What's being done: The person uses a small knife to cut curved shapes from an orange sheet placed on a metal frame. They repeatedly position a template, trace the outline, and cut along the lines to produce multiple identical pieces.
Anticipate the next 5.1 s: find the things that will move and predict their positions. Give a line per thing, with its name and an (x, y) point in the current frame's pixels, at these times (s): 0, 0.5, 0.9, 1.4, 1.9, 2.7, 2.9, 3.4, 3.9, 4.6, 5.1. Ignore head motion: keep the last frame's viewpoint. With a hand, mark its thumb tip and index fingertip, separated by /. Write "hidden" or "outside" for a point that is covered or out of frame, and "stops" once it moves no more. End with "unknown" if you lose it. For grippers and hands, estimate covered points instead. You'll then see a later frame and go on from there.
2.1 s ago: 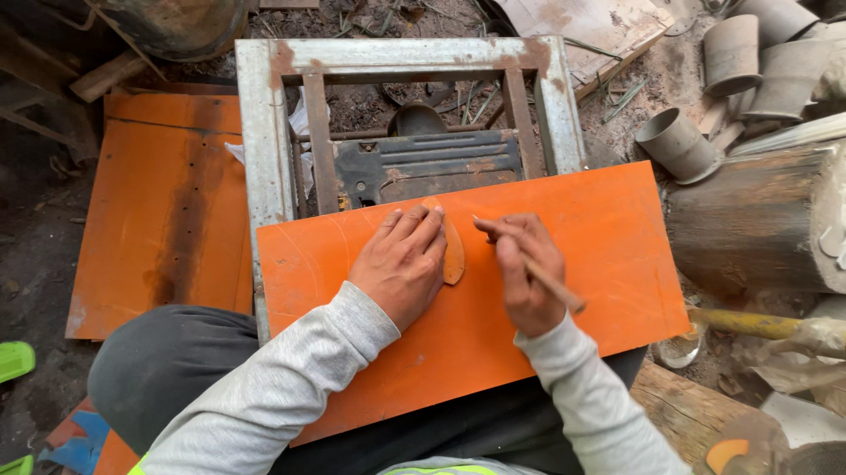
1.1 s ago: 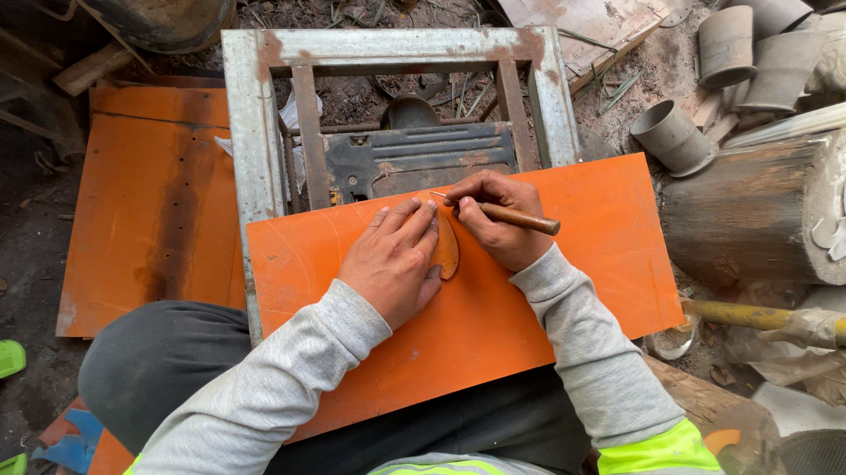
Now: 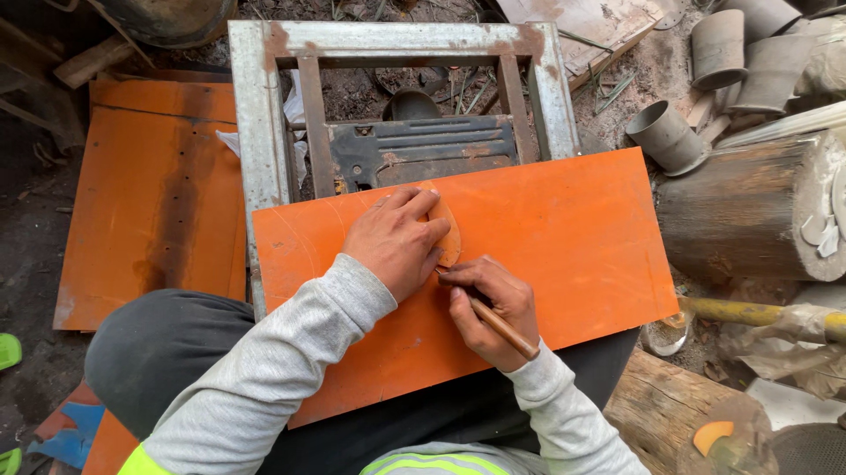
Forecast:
wooden-handled scribing knife: (490, 317) (569, 303) (507, 171) (430, 115) (528, 94) (462, 194) (457, 187) (494, 236) (562, 228) (513, 250) (511, 252)
curved orange template: (446, 230) (443, 226) (426, 204) (421, 194) (420, 193) (431, 209) (429, 205) (435, 232) (428, 203) (479, 204) (477, 208)
left hand: (433, 248)/(432, 235) (428, 248)/(432, 233) (449, 260)/(440, 236) (451, 253)/(441, 230) (444, 255)/(438, 228) (437, 258)/(425, 186) (439, 258)/(421, 182) (443, 264)/(415, 189) (416, 243)/(409, 230) (446, 177)/(459, 167) (449, 174)/(470, 166)
right hand: (459, 290)/(449, 278) (528, 269)/(523, 262) (453, 171)/(454, 176) (396, 140)/(423, 160) (487, 109)/(492, 138) (437, 224)/(437, 231) (439, 218)/(441, 223) (459, 225)/(450, 214) (528, 217)/(517, 213) (483, 248)/(492, 213) (481, 253)/(486, 216)

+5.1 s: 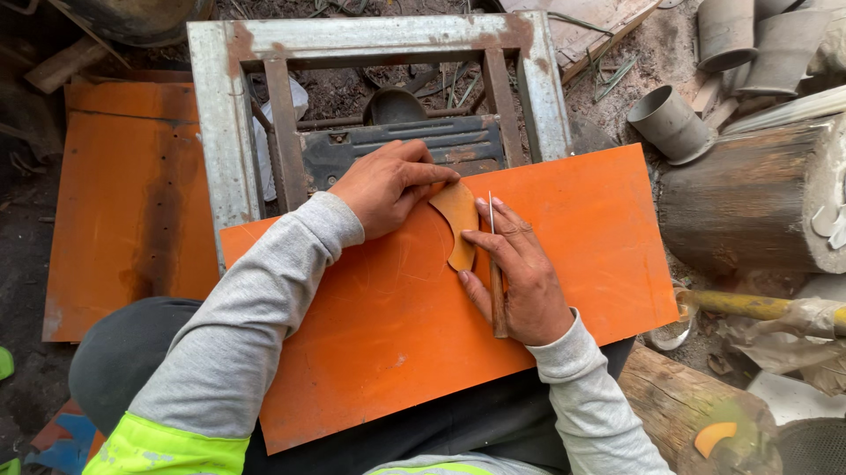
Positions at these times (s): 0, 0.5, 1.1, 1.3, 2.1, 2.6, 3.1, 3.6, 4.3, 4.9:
wooden-handled scribing knife: (496, 270) (496, 271) (464, 289) (453, 292) (453, 291) (454, 293) (455, 292) (453, 290) (513, 235) (500, 198)
curved orange template: (460, 222) (459, 224) (435, 236) (425, 240) stops
orange sheet with traced curves: (452, 290) (452, 290) (429, 303) (419, 307) (417, 307) (417, 307) (417, 307) (417, 307) (414, 311) (419, 304)
left hand: (430, 185)/(452, 176) (435, 188)/(451, 178) (410, 202)/(429, 193) (395, 207)/(416, 198) (405, 209)/(417, 197) (405, 210)/(417, 196) (406, 210)/(416, 198) (404, 208)/(415, 195) (423, 296)/(419, 242) (419, 296)/(421, 232)
right hand: (464, 271)/(467, 233) (462, 271)/(465, 235) (438, 287)/(442, 249) (425, 290)/(431, 253) (423, 293)/(427, 254) (423, 293)/(427, 254) (424, 292)/(427, 255) (426, 291)/(429, 256) (478, 218)/(466, 211) (462, 191)/(453, 195)

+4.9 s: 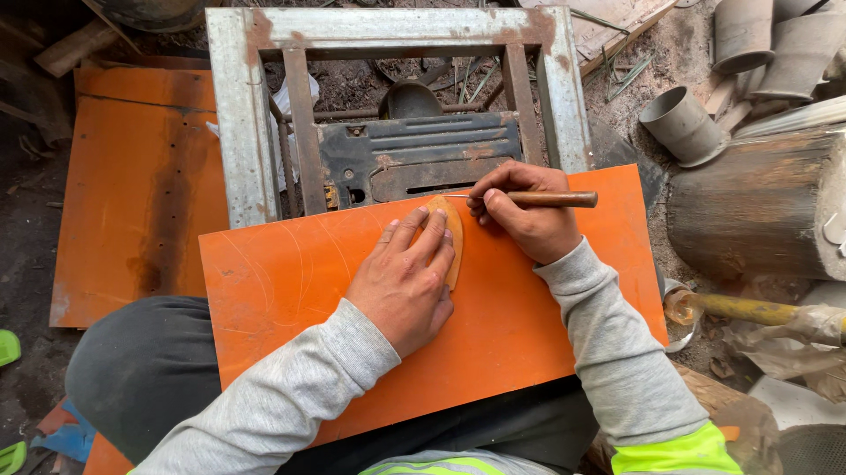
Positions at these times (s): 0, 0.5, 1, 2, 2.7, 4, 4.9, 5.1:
wooden-handled scribing knife: (526, 198) (524, 200) (525, 211) (560, 353) (502, 296) (537, 292) (531, 199) (527, 229)
left hand: (441, 296)/(444, 230) (442, 295)/(444, 239) (446, 299)/(445, 247) (436, 283)/(442, 253) (445, 274)/(457, 230) (441, 275)/(451, 236) (448, 294)/(450, 237) (449, 294)/(447, 239)
right hand: (487, 190)/(477, 194) (486, 194)/(475, 198) (485, 204)/(475, 203) (528, 324)/(516, 313) (464, 287)/(485, 268) (506, 283)/(512, 245) (492, 195)/(482, 198) (493, 212)/(483, 211)

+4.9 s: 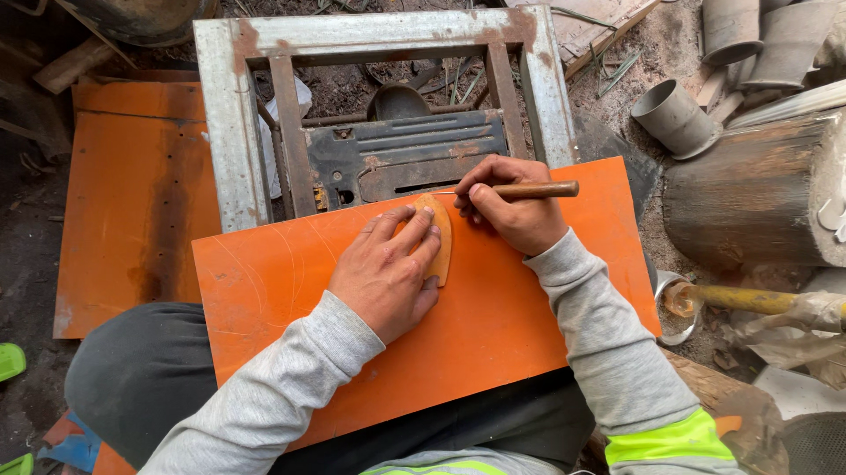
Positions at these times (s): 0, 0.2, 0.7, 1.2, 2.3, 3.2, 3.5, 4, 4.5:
wooden-handled scribing knife: (512, 191) (508, 221) (528, 345) (487, 348) (441, 142) (548, 68) (507, 195) (458, 218) (439, 215)
curved orange template: (440, 236) (441, 238) (436, 245) (438, 241) (414, 227) (421, 229) (437, 253) (433, 239) (422, 243)
orange sheet with traced curves: (428, 300) (428, 300) (428, 300) (428, 300) (425, 311) (420, 310) (428, 319) (438, 304) (438, 304)
left hand: (434, 288)/(433, 232) (435, 288)/(430, 234) (430, 291)/(429, 241) (426, 275)/(432, 254) (441, 286)/(435, 267) (439, 275)/(435, 259) (437, 292)/(426, 220) (442, 289)/(412, 214) (442, 292)/(405, 208)
right hand: (474, 189)/(464, 193) (474, 206)/(464, 206) (494, 320)/(482, 314) (454, 319)/(450, 307) (414, 174)/(419, 179) (518, 107)/(526, 109) (468, 226)/(467, 225) (439, 247)/(440, 251) (417, 231)/(423, 228)

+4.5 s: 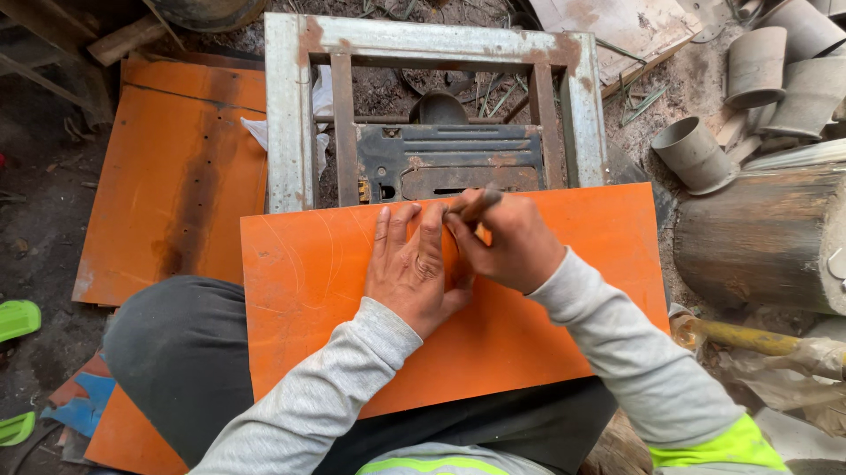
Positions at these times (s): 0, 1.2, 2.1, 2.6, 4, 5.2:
wooden-handled scribing knife: (472, 211) (606, 273) (516, 284) stops
curved orange template: (451, 237) (478, 213) (508, 234) stops
left hand: (462, 286)/(440, 202) (445, 182)/(449, 177) (483, 196)/(492, 193) stops
right hand: (450, 225)/(455, 222) (575, 250)/(568, 244) (495, 275)/(513, 248) stops

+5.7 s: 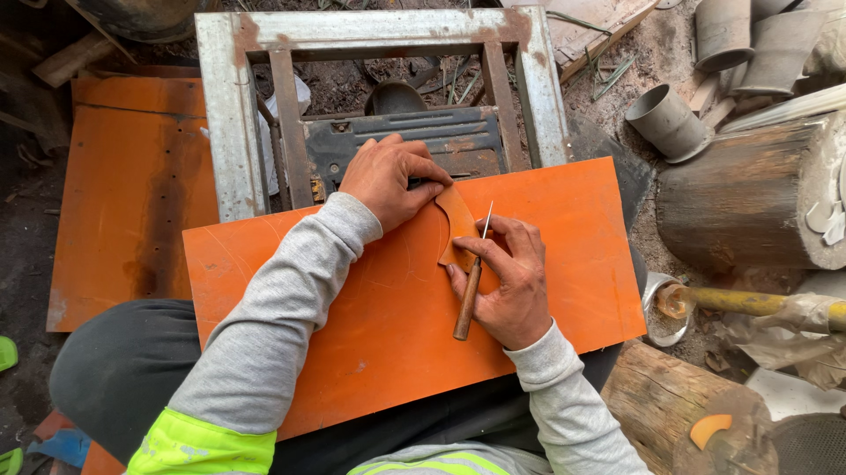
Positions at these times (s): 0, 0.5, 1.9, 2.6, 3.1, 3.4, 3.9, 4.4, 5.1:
wooden-handled scribing knife: (473, 277) (474, 281) (516, 314) (507, 318) (600, 325) (582, 223) (441, 130) (438, 133) (538, 163)
curved orange template: (459, 226) (460, 227) (460, 234) (461, 232) (457, 231) (443, 210) (440, 205) (438, 206) (463, 239)
left hand: (439, 190)/(446, 184) (444, 261)/(449, 223) (452, 271)/(444, 229) (444, 252)/(443, 244) (435, 253)/(441, 242) (468, 262)/(461, 241) (473, 262)/(466, 238) (471, 259)/(463, 239) (463, 268)/(453, 206)
right hand: (451, 270)/(459, 243) (458, 271)/(464, 240) (498, 287)/(492, 280) (480, 296)/(469, 286) (566, 290)/(550, 287) (533, 214)/(528, 203) (425, 163)/(435, 163) (424, 167)/(432, 164) (502, 186)/(501, 190)

